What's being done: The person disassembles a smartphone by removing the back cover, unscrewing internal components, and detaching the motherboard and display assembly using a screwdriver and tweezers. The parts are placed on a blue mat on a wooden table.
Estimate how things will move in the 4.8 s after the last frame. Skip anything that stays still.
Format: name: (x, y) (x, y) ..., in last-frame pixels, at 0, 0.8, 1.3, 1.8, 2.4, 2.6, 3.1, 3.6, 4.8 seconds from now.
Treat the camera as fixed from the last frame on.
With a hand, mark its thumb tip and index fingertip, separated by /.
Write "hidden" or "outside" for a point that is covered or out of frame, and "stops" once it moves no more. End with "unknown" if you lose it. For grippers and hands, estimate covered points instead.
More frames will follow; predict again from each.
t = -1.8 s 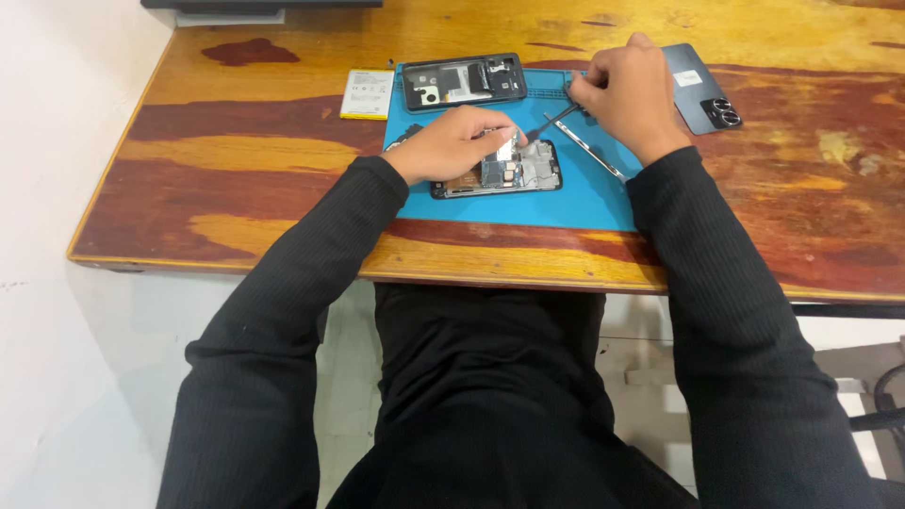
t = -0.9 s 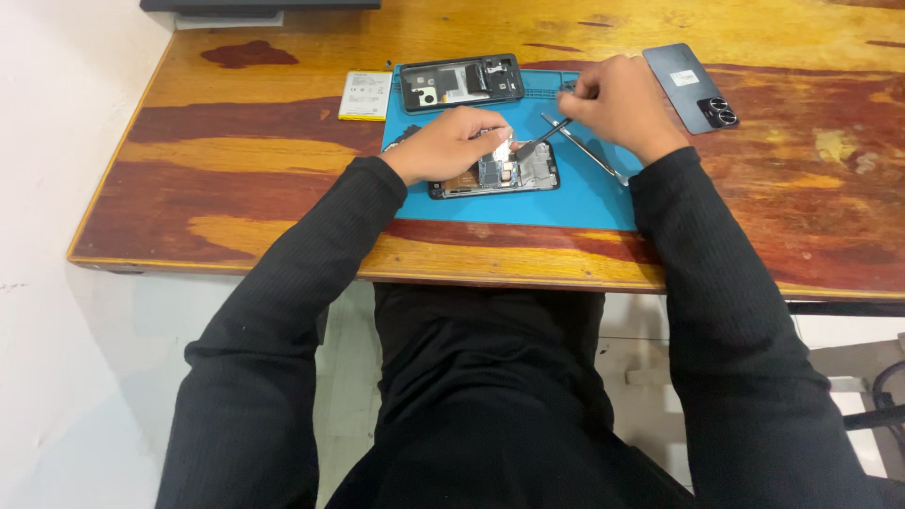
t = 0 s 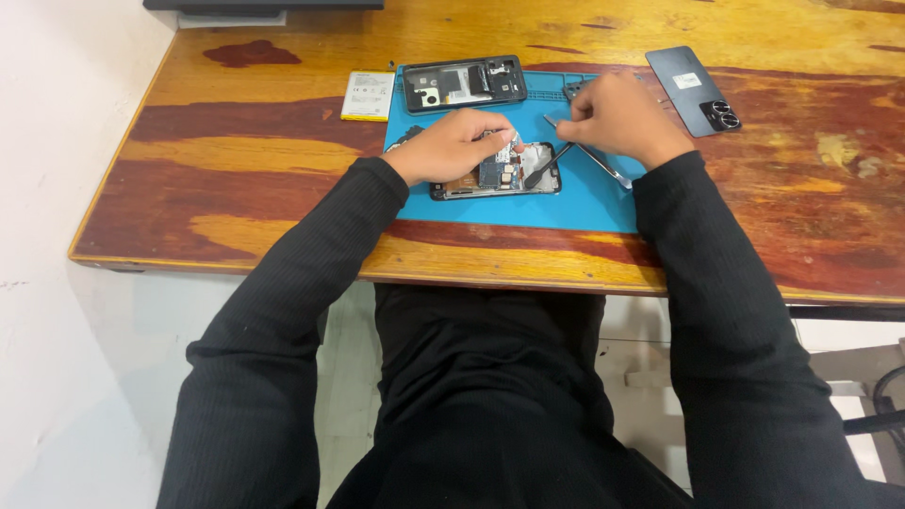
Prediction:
left hand: (512, 137)/(522, 151) (513, 124)/(505, 152) (502, 98)/(523, 143) (504, 102)/(520, 145) stops
right hand: (564, 129)/(596, 135) (579, 125)/(605, 126) (576, 126)/(594, 123) (561, 125)/(581, 125) (551, 127)/(573, 131) (568, 123)/(588, 123) (577, 123)/(596, 123) (568, 127)/(588, 126) (584, 125)/(600, 122)

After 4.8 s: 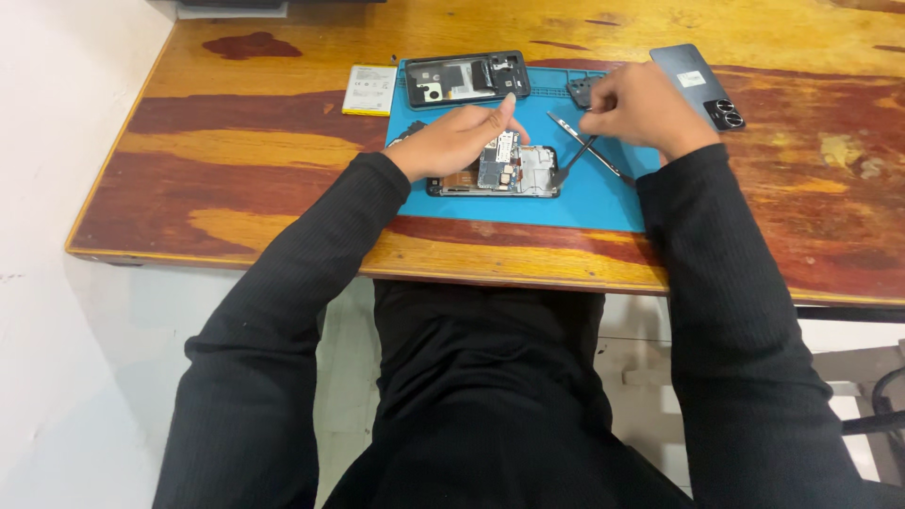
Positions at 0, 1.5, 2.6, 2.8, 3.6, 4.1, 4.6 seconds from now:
small black cleaning brush: (581, 151) (553, 153) (560, 127) (561, 150) (565, 93) (554, 114) hidden
phone motherboard: (498, 163) (496, 167) (494, 166) (495, 165) (494, 130) (494, 115) (506, 127)
left hand: (512, 106)/(525, 146) (509, 110)/(523, 149) (508, 109)/(522, 146) (509, 110)/(522, 147) (506, 99)/(518, 94) (497, 93)/(502, 94) (504, 109)/(507, 99)
right hand: (587, 124)/(604, 121) (561, 128)/(584, 130) (579, 94)/(602, 102) (567, 125)/(595, 124) (589, 106)/(590, 90) (567, 112)/(575, 100) (531, 121)/(518, 114)

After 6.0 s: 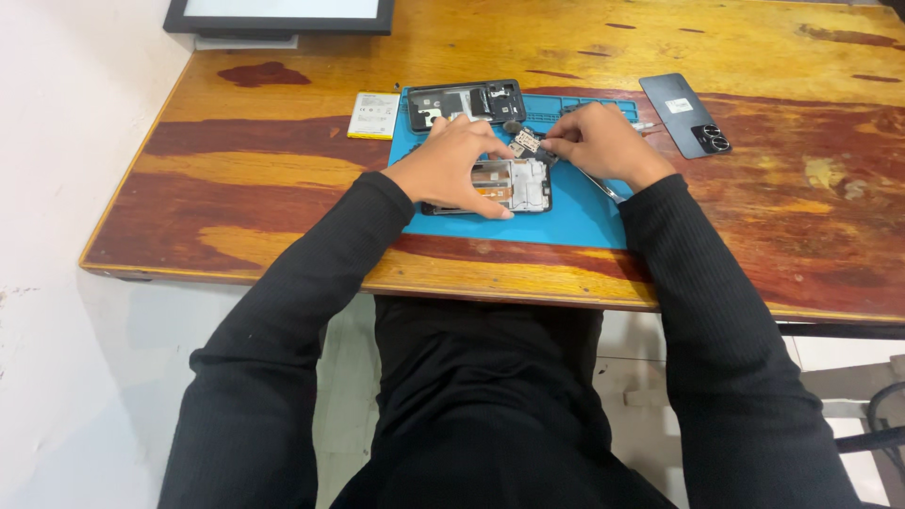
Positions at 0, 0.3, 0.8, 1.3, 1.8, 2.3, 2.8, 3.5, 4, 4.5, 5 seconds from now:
small black cleaning brush: hidden hidden (566, 139) (563, 137) (557, 131) (558, 128) (558, 129) (588, 140) stops
phone midframe chassis: (488, 187) (496, 173) (492, 137) (481, 129) stops
left hand: (503, 223)/(506, 161) (509, 204)/(514, 144) (495, 126)/(514, 111) (497, 114)/(491, 87) (498, 119)/(484, 92) (495, 122)/(507, 103) (456, 79)/(512, 95) (487, 100)/(506, 100) (481, 99)/(506, 111) (483, 101)/(509, 98) (502, 125)/(509, 96)
right hand: (546, 146)/(548, 139) (558, 138)/(554, 130) (577, 134)/(575, 127) (575, 142)/(576, 134) (574, 135)/(580, 125) (575, 130)/(577, 121) (575, 135)/(575, 125) (478, 184)/(489, 182) (476, 183)/(477, 183) (486, 184)/(484, 188) (512, 165)/(518, 167)

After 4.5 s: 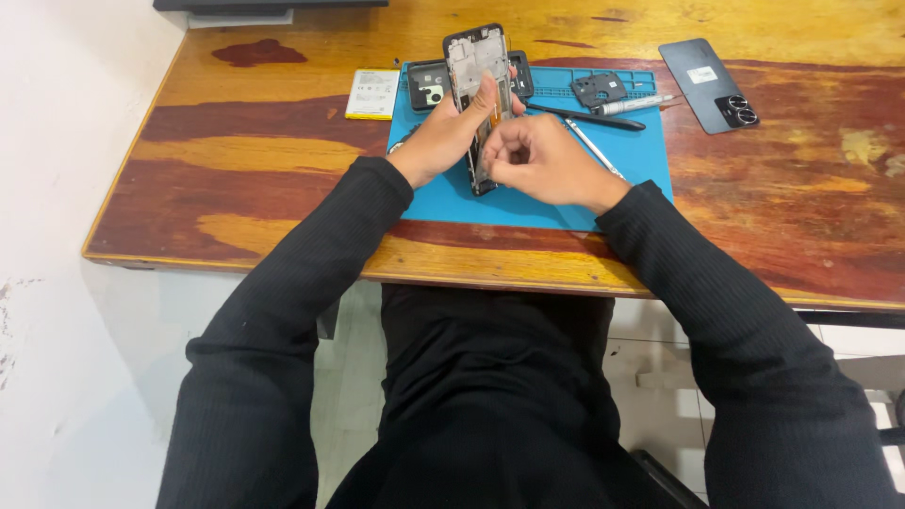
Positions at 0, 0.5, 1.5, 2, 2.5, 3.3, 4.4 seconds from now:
phone midframe chassis: (481, 109) (484, 109) (520, 115) stops
left hand: (488, 79)/(517, 75) (509, 105)/(517, 73) (520, 144)/(525, 95) (523, 138)/(521, 76) (521, 137)/(516, 65) (520, 145)/(508, 52) (519, 146)/(512, 60)
right hand: (492, 168)/(490, 172) (519, 148)/(526, 150) (551, 149)/(556, 150) (545, 149)/(554, 152) (551, 145)/(558, 145) (538, 151)/(547, 150) (534, 157)/(540, 151)

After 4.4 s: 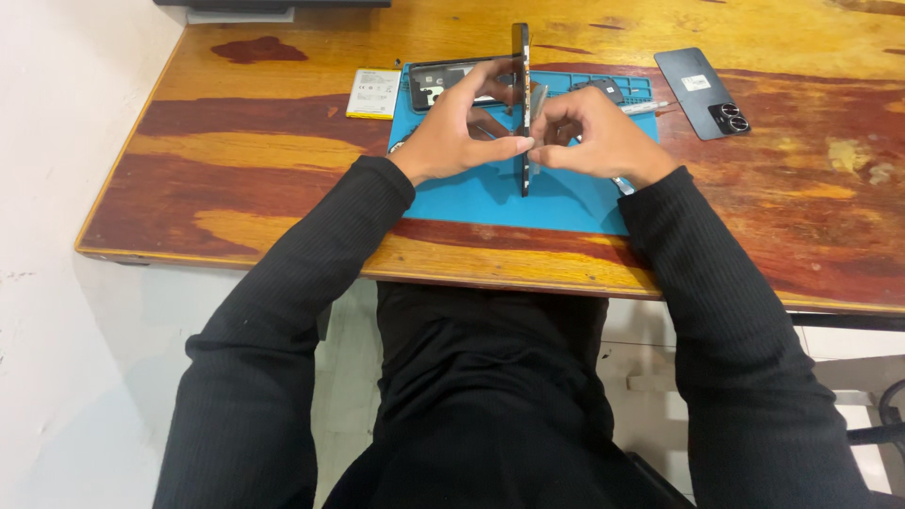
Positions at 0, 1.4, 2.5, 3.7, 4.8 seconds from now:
phone display panel with flex cable: (519, 110) (514, 102) (511, 102) (514, 103) (503, 100)
left hand: (520, 145)/(513, 60) (523, 138)/(498, 64) (516, 137)/(504, 59) (510, 140)/(508, 57) (504, 134)/(489, 42)
right hand: (534, 157)/(539, 151) (535, 150)/(547, 153) (526, 151)/(541, 116) (523, 151)/(525, 80) (534, 139)/(532, 36)

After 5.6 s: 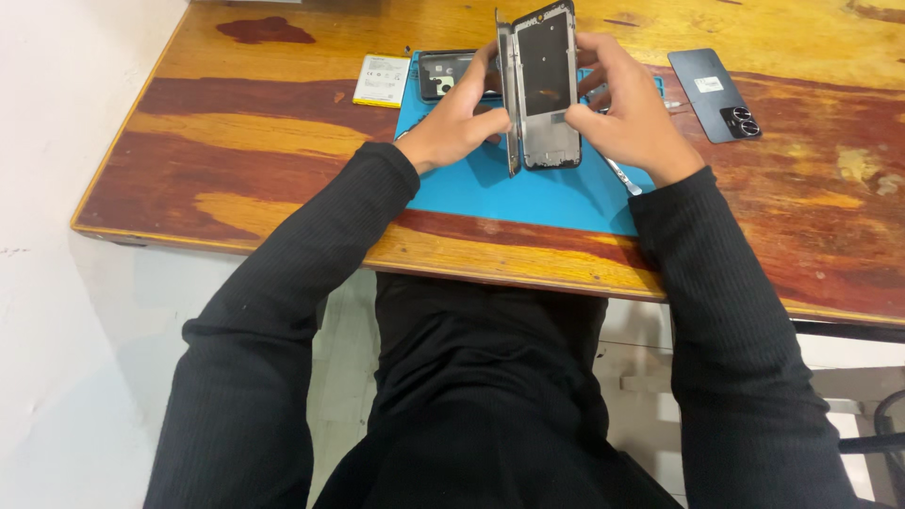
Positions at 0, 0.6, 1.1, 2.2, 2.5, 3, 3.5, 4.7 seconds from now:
phone midframe chassis: (547, 86) (555, 86) (576, 71) (501, 179) stops
phone display panel with flex cable: (506, 93) (499, 93) (455, 52) (428, 42) (443, 56) (457, 62) (450, 55) (463, 77)
left hand: (507, 121)/(501, 37) (504, 113)/(509, 45) (465, 57)/(481, 47) (434, 20)/(446, 25) (447, 26)/(469, 41) (457, 29)/(481, 48) (446, 17)/(474, 30) (451, 41)/(493, 45)
right hand: (575, 112)/(567, 39) (571, 81)/(584, 51) (586, 60)/(596, 42) (504, 155)/(507, 150) (490, 192)/(509, 153) (589, 99)/(609, 96) (595, 105)/(614, 104) (600, 116)/(604, 109)

